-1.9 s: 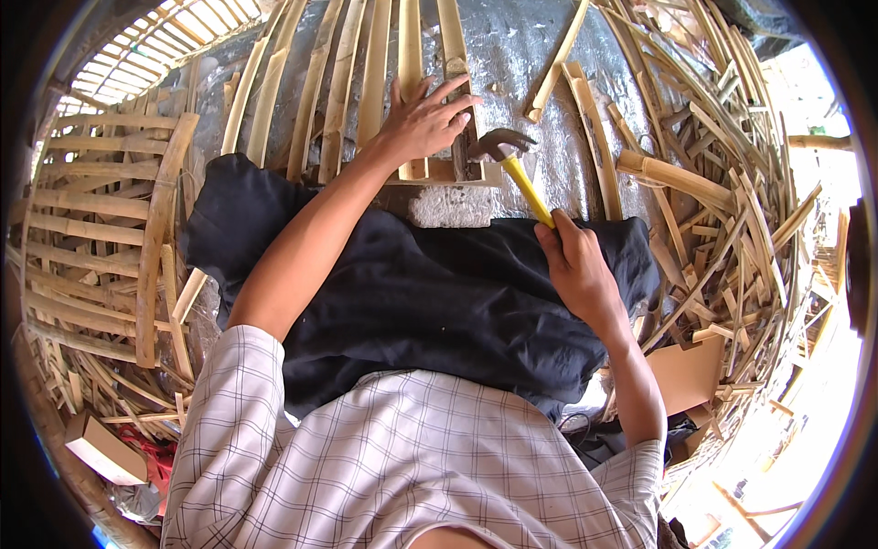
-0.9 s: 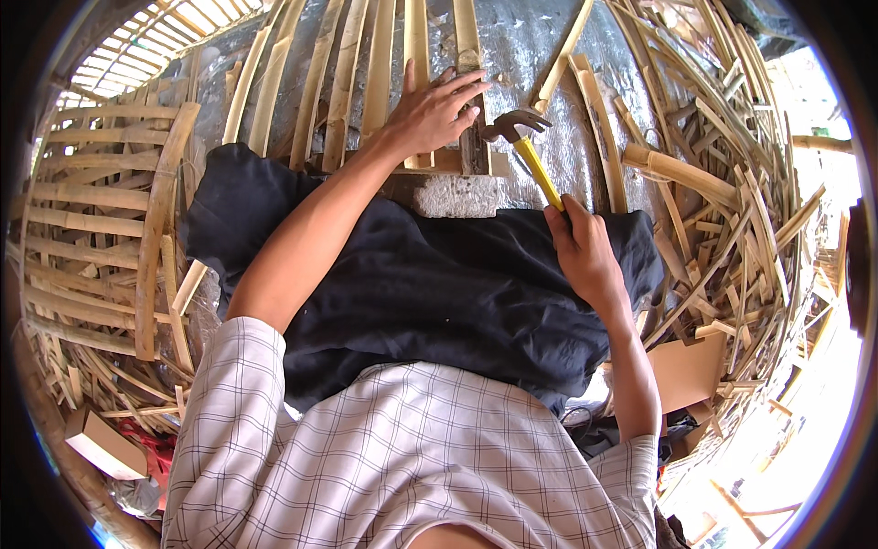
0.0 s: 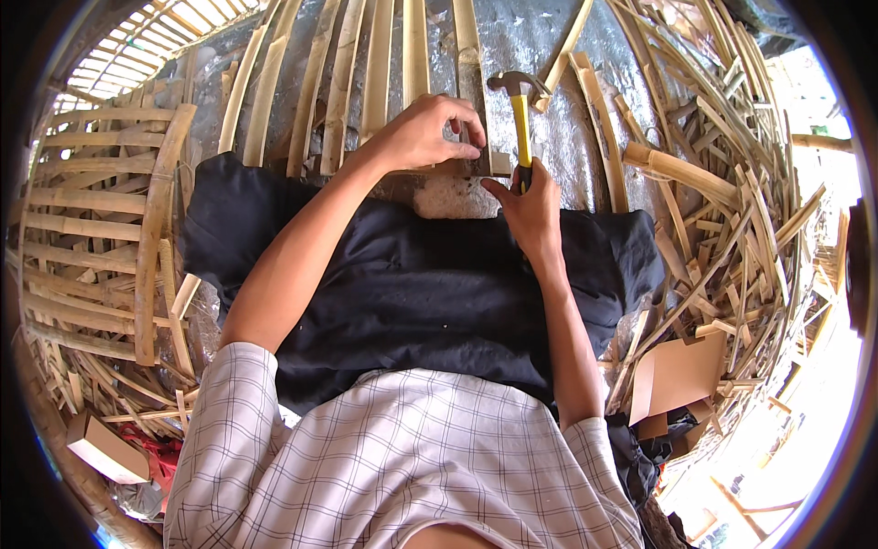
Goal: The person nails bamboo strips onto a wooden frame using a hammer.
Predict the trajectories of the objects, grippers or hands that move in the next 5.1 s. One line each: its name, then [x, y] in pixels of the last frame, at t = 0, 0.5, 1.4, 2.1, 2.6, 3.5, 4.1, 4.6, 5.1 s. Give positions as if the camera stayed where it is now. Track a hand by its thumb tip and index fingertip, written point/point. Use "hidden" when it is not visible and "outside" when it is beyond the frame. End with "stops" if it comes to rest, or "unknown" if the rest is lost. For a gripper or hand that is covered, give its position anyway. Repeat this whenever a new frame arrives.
claw hammer with yellow handle: [521, 128] [525, 124] [534, 143] [530, 176] [525, 179] [534, 165] [535, 174] [539, 140] [552, 150]
left hand: [475, 157]/[477, 142] [476, 159]/[475, 149] [477, 159]/[478, 149] [477, 159]/[476, 145] [480, 161]/[478, 147] [471, 165]/[474, 135] [467, 166]/[468, 140] [477, 140]/[475, 135] [488, 140]/[489, 131]
right hand: [485, 181]/[520, 182] [485, 177]/[520, 181] [529, 188]/[544, 202] [552, 224]/[567, 213] [553, 218]/[567, 218] [554, 214]/[570, 215] [556, 217]/[572, 222] [541, 180]/[548, 195] [548, 181]/[547, 206]

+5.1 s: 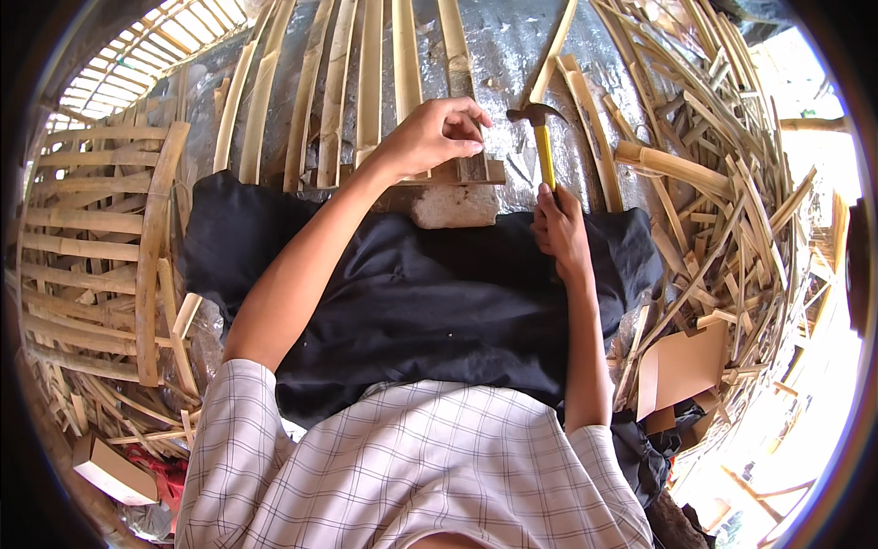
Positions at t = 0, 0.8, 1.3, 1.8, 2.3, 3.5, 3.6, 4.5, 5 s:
claw hammer with yellow handle: [545, 154] [546, 155] [542, 170] [525, 177] [545, 169] [538, 167] [537, 165] [526, 127] [527, 175]
left hand: [482, 148]/[482, 139] [467, 162]/[471, 149] [468, 166]/[463, 134] [467, 172]/[467, 134] [471, 170]/[468, 137] [483, 132]/[473, 88] [483, 133]/[475, 90] [477, 137]/[468, 89] [472, 145]/[474, 94]
right hand: [542, 184]/[543, 210] [542, 184]/[542, 205] [552, 216]/[561, 224] [553, 216]/[566, 209] [548, 215]/[560, 212] [545, 207]/[557, 217] [543, 204]/[555, 216] [514, 174]/[538, 186] [552, 216]/[567, 220]

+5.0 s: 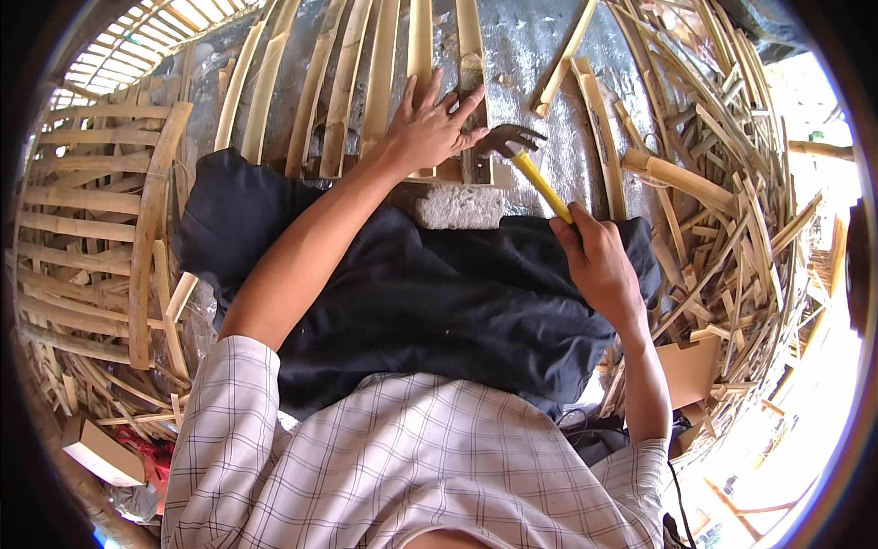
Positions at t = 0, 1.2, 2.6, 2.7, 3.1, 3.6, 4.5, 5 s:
claw hammer with yellow handle: [534, 177] [527, 195] [521, 194] [560, 175] [578, 186] [519, 193] [526, 156] [529, 158]
left hand: [479, 142]/[485, 90] [482, 138]/[486, 86] [486, 139]/[486, 89] [487, 136]/[488, 85] [489, 141]/[486, 90] [486, 138]/[484, 91] [439, 102]/[427, 62] [444, 111]/[434, 70]
right hand: [556, 221]/[571, 226] [548, 235]/[562, 234] [540, 240]/[555, 239] [554, 227]/[568, 230] [554, 231]/[566, 231] [530, 239]/[543, 238] [519, 191]/[516, 211] [519, 192]/[519, 218]

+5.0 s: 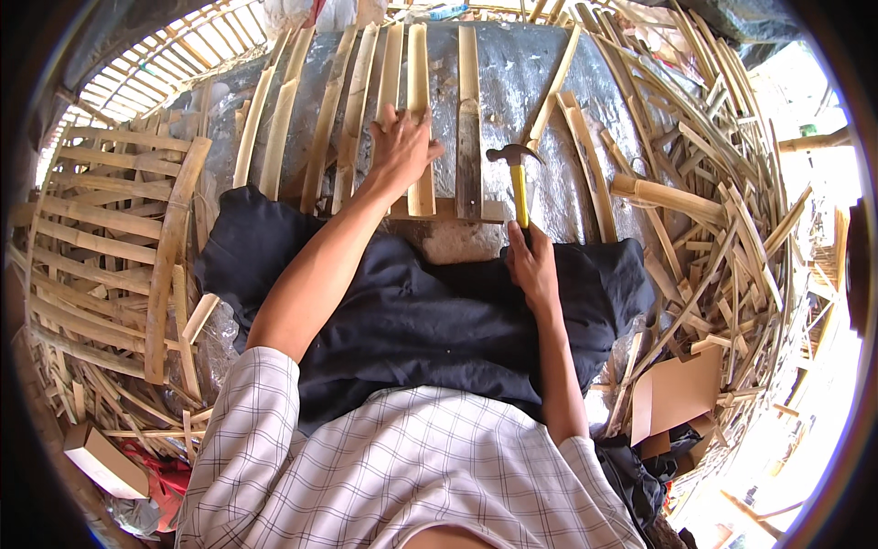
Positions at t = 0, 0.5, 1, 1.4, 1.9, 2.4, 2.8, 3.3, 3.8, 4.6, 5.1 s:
claw hammer with yellow handle: [519, 189] [516, 188] [505, 214] [525, 212] [508, 224] [543, 204] [545, 210] [513, 226] [494, 236] [497, 229] [522, 207]
left hand: [440, 150]/[429, 111] [440, 145]/[427, 107] [469, 166]/[485, 139] stops
right hand: [510, 222]/[512, 247] [509, 222]/[509, 246] [511, 253]/[522, 265] [530, 259]/[541, 266] [526, 268]/[538, 265] [534, 252]/[546, 251] [535, 257]/[547, 258] [514, 268]/[528, 268] [510, 276]/[526, 273] [510, 276]/[526, 279] [520, 265]/[536, 265]

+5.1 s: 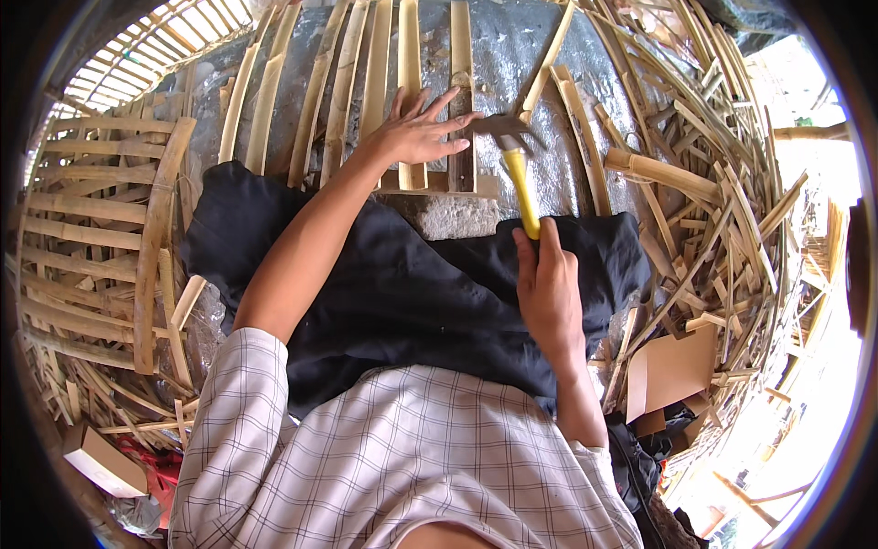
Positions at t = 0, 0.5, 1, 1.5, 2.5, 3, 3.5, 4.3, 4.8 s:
claw hammer with yellow handle: [520, 178] [529, 201] [489, 205] [503, 175] [558, 133] [514, 101] [519, 113] stops
right hand: [518, 237]/[534, 237] [516, 243]/[532, 241] [506, 251]/[523, 250] [512, 236]/[528, 234] [551, 141]/[543, 157] [483, 123]/[481, 135] [489, 132]/[490, 140] [500, 144]/[509, 158] [499, 146]/[512, 158]

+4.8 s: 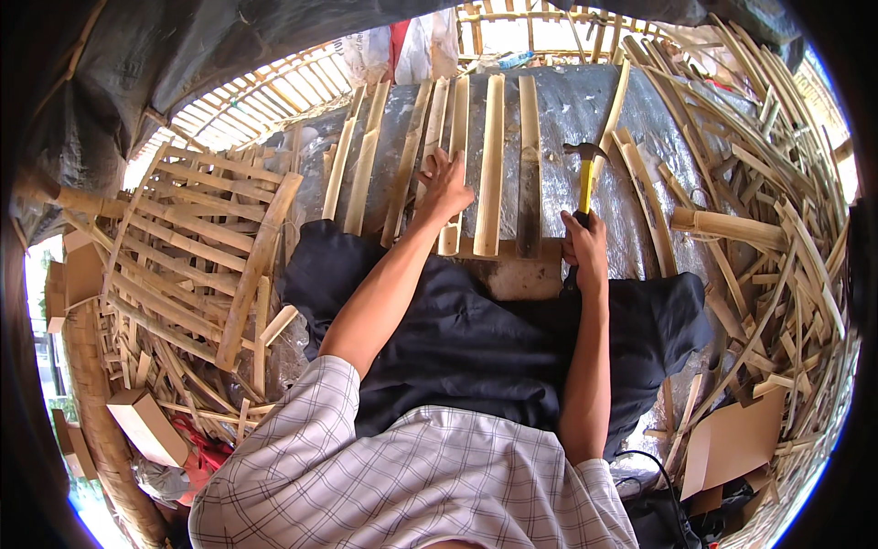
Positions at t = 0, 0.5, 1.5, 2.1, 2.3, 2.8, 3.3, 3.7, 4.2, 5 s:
claw hammer with yellow handle: [586, 183] [587, 184] [587, 186] [590, 183] [580, 158] [595, 163] [593, 178] [588, 186] [574, 201] [579, 199]
left hand: [463, 190]/[459, 156] [438, 166]/[417, 151] [412, 176]/[405, 143] [350, 194]/[358, 182] [357, 200]/[366, 177] [362, 192]/[368, 177] [363, 200]/[349, 166] [343, 203]/[312, 182] [333, 205]/[323, 205] [332, 195]/[324, 201]
right hand: [564, 213]/[576, 224] [565, 213]/[574, 225] [568, 211]/[579, 224] [570, 213]/[581, 218] [560, 203]/[572, 209] [575, 207]/[582, 218] [575, 209]/[579, 220] [563, 221]/[579, 232] [551, 250]/[573, 243] [551, 247]/[573, 243]

